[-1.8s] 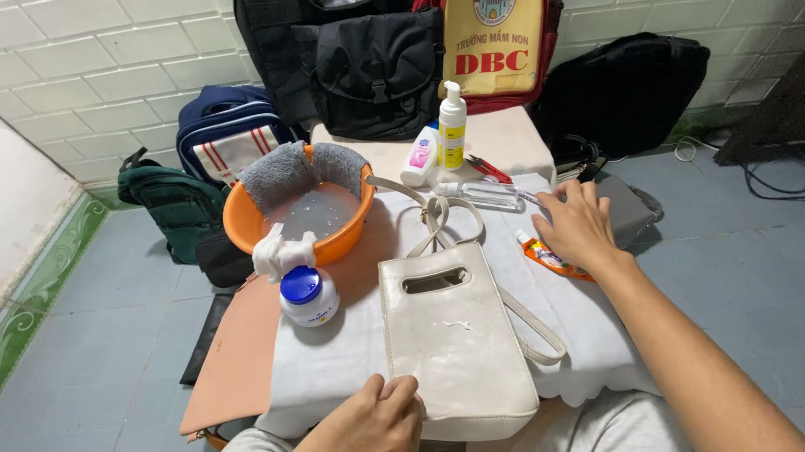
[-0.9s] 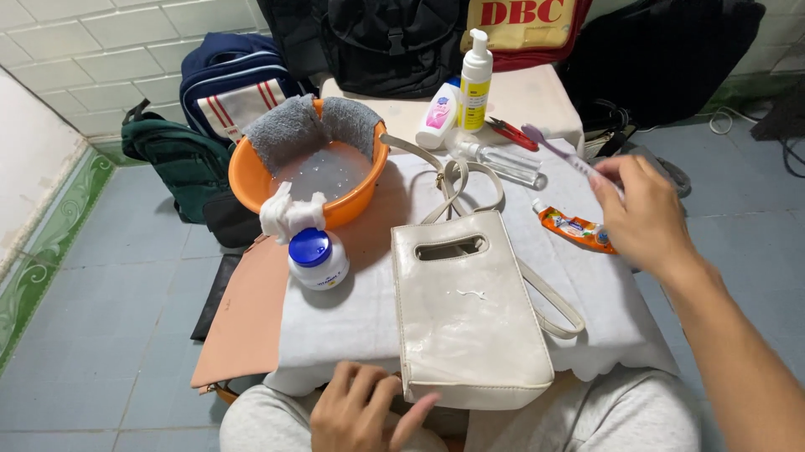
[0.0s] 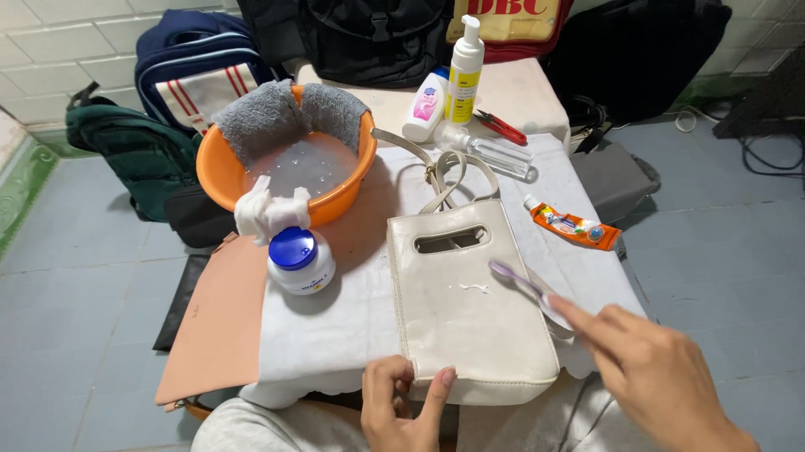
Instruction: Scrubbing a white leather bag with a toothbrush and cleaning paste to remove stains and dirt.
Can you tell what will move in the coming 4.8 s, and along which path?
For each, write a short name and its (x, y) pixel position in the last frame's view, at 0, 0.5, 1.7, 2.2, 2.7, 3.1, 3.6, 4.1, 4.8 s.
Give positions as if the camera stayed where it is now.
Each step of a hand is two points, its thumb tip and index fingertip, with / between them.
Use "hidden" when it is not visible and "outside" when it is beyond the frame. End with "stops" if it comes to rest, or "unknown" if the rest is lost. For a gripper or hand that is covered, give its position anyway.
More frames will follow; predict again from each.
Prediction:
purple and white toothbrush: (546, 300) (497, 345) (453, 295) (438, 240) (434, 239) (423, 215) (403, 246) (404, 213) (432, 207)
white leather handbag: (468, 301) (466, 297) (441, 259) stops
left hand: (452, 373)/(419, 386) (454, 368)/(426, 374) (414, 322)/(390, 315) (418, 327)/(386, 326) (419, 328)/(385, 328) (420, 327)/(386, 326) (423, 334)/(388, 329) (422, 334)/(389, 325) (414, 323)/(387, 323)
right hand: (591, 338)/(557, 298) (538, 372)/(494, 338) (485, 313)/(452, 297) (448, 251)/(435, 246) (450, 258)/(431, 238) (443, 233)/(427, 215) (425, 264)/(404, 249) (416, 226)/(412, 218) (446, 226)/(434, 206)

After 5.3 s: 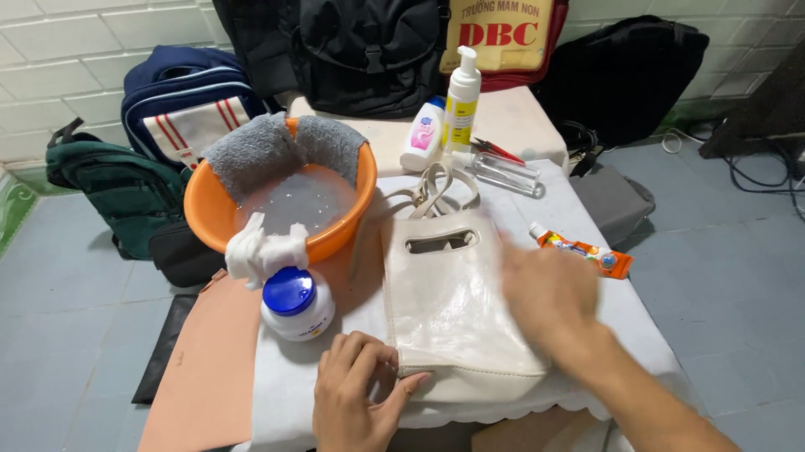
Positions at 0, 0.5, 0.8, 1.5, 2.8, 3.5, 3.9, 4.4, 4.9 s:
purple and white toothbrush: (467, 258) (496, 268) (492, 232) (473, 259) (449, 239) (441, 252) (429, 256) (434, 283) (480, 340)
right hand: (513, 256)/(499, 216) (515, 295)/(504, 273) (503, 249)/(498, 238) (487, 273)/(481, 257) (459, 261)/(454, 251) (451, 270)/(441, 266) (442, 273)/(433, 256) (452, 306)/(439, 287) (517, 362)/(479, 340)

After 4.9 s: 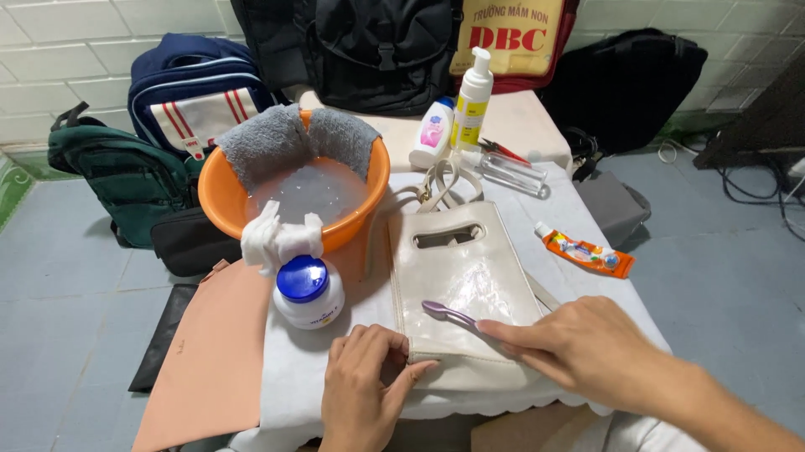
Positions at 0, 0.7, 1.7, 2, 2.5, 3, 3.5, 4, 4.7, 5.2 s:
purple and white toothbrush: (482, 330) (516, 350) (521, 254) (545, 302) (538, 285) (523, 269) (526, 264) (519, 258) (516, 274) (517, 266)
right hand: (518, 351)/(481, 330) (563, 374)/(516, 349) (543, 278)/(525, 253) (574, 326)/(551, 308) (556, 310)/(540, 291) (544, 296)/(527, 268) (545, 292)/(531, 265) (536, 287)/(524, 260) (543, 300)/(510, 270) (555, 293)/(519, 267)

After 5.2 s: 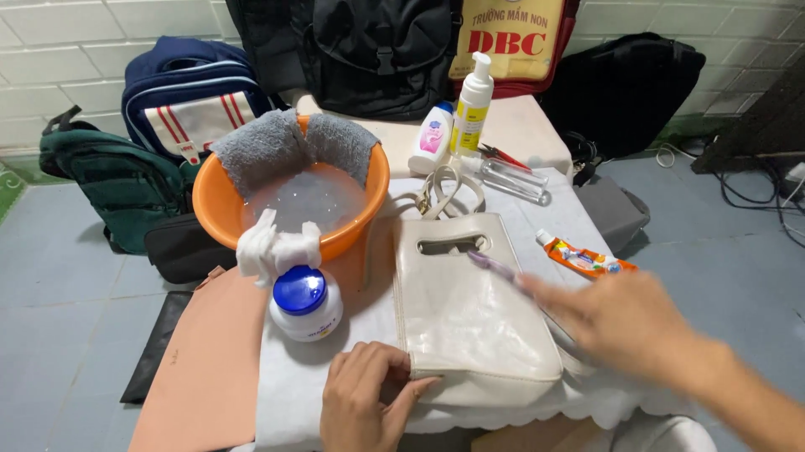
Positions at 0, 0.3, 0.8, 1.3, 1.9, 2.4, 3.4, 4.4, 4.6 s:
purple and white toothbrush: (518, 279) (466, 323) (474, 341) (487, 310) (476, 330) (493, 285) (487, 299) (466, 330) (456, 331)
right hand: (557, 307)/(520, 280) (503, 349)/(464, 317) (508, 371)/(472, 338) (539, 338)/(489, 301) (532, 355)/(474, 320) (548, 306)/(497, 287) (569, 325)/(498, 302) (505, 366)/(468, 323) (500, 364)/(459, 323)

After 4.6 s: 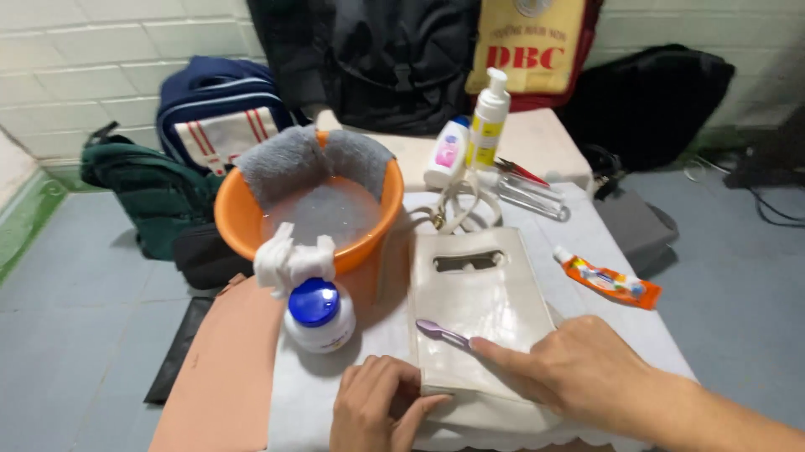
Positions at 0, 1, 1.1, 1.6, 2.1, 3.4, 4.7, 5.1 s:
purple and white toothbrush: (474, 347) (474, 315) (474, 312) (495, 331) (512, 310) (513, 302) (513, 314) (513, 323)
right hand: (520, 383)/(478, 339) (505, 339)/(472, 306) (515, 337)/(477, 304) (568, 357)/(502, 330) (573, 352)/(519, 304) (550, 331)/(519, 296) (536, 331)/(519, 310) (545, 348)/(525, 321)

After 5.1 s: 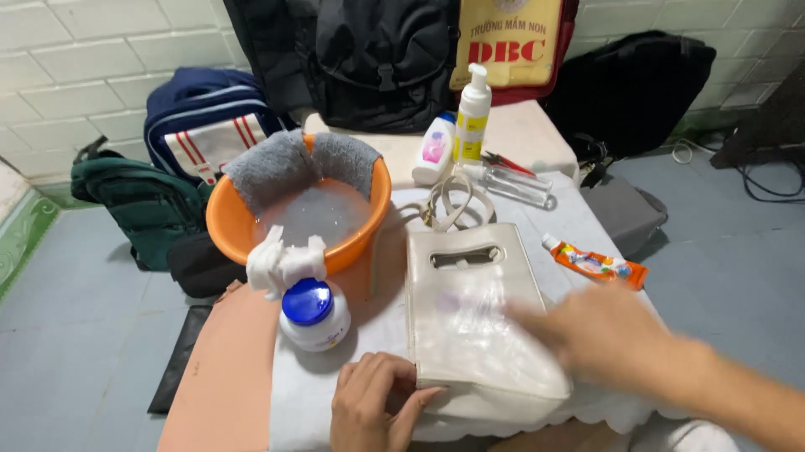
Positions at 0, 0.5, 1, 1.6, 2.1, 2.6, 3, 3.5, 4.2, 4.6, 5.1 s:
purple and white toothbrush: (503, 310) (546, 298) (571, 307) (575, 366) (593, 301) (578, 355) (567, 334) (564, 343) (580, 395) (559, 383) (537, 373)
white leather handbag: (482, 320) (486, 322) (482, 318) (487, 323) (463, 319) stops
left hand: (438, 392)/(418, 386) (442, 388)/(422, 386) (438, 384)/(416, 383) (440, 387)/(419, 384) (411, 391)/(394, 389) (445, 377)/(410, 398) (446, 380)/(408, 403) (449, 395)/(412, 401) (452, 393)/(415, 400) (448, 391)/(411, 401) (452, 392)/(418, 400)
right hand: (534, 333)/(514, 308) (600, 322)/(554, 295) (612, 323)/(588, 313) (627, 380)/(579, 366) (629, 316)/(608, 312) (629, 366)/(571, 344) (618, 349)/(569, 334) (615, 367)/(563, 341) (643, 420)/(603, 397) (623, 409)/(592, 383) (586, 395)/(560, 379)

